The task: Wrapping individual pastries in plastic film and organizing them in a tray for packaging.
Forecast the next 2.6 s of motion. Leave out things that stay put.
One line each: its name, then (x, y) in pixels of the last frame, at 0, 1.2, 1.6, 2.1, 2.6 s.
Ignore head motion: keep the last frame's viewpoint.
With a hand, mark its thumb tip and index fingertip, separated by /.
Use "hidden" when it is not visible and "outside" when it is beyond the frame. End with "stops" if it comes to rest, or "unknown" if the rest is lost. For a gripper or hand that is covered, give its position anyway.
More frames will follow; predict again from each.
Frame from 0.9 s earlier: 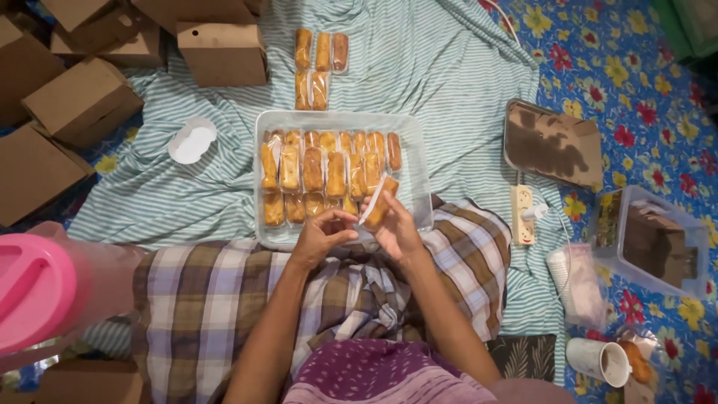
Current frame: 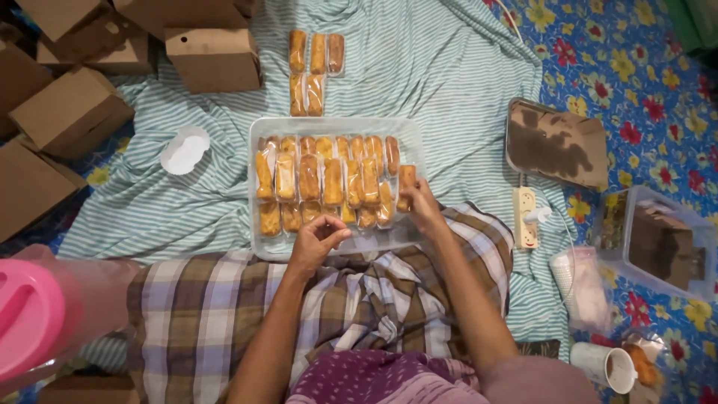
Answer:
plastic-wrapped golden-brown pastry: (406, 187) (388, 180) stops
left hand: (352, 232)/(345, 225) (348, 231)/(343, 225) (340, 223)/(339, 227) (339, 224)/(343, 225) (310, 196)/(328, 189)
right hand: (399, 189)/(406, 181) (386, 186)/(399, 175) (388, 187)/(404, 175) (384, 251)/(391, 232) (386, 307)/(378, 287)

